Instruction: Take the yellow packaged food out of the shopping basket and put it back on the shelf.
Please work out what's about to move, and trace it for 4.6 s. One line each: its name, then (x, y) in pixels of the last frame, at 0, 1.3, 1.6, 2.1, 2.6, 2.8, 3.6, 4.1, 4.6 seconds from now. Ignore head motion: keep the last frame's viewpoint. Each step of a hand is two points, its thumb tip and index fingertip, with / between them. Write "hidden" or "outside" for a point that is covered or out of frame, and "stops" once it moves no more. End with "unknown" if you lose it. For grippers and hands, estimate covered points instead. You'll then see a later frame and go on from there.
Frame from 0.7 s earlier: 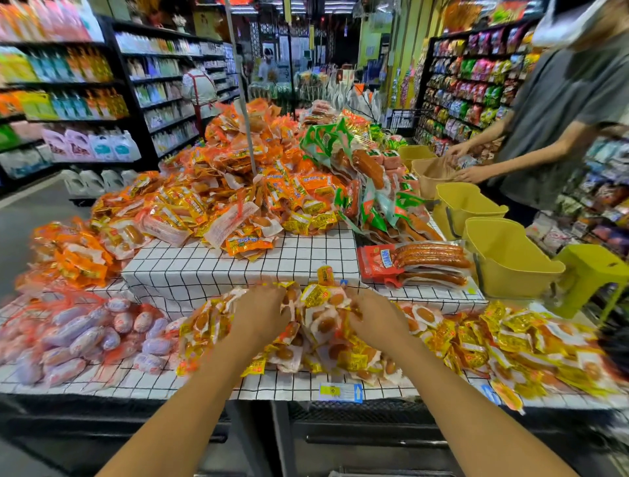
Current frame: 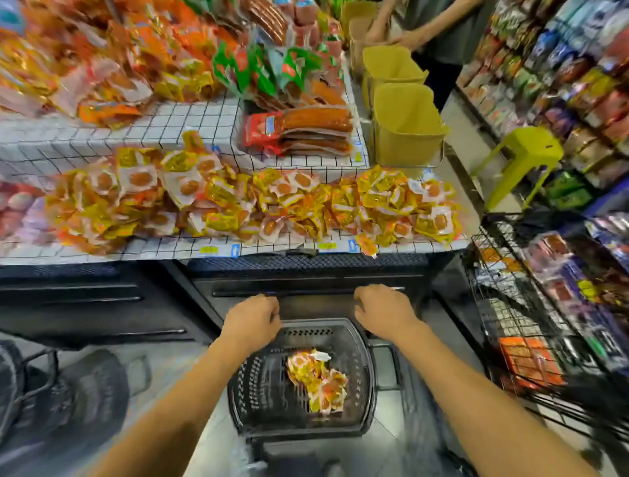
bundle of yellow snack packets: (306, 368) (306, 368) (306, 368) (294, 360) (259, 310) (252, 284) (305, 140) (298, 174) (298, 174)
bundle of yellow snack packets: (328, 391) (328, 391) (324, 392) (325, 373) (334, 324) (342, 299) (360, 155) (347, 175) (347, 175)
left hand: (276, 313)/(276, 316) (306, 387)/(305, 358) (296, 376)/(302, 364) (287, 367)/(286, 362) (266, 306)/(263, 316) (263, 269)/(253, 276) (297, 137)/(298, 134) (301, 179)/(279, 165) (307, 185)/(281, 162)
right hand: (356, 303)/(357, 299) (323, 392)/(327, 376) (323, 387)/(327, 381) (332, 374)/(334, 372) (345, 311)/(353, 310) (352, 273)/(363, 275) (351, 138)/(363, 136) (330, 168)/(341, 136) (328, 176)/(342, 136)

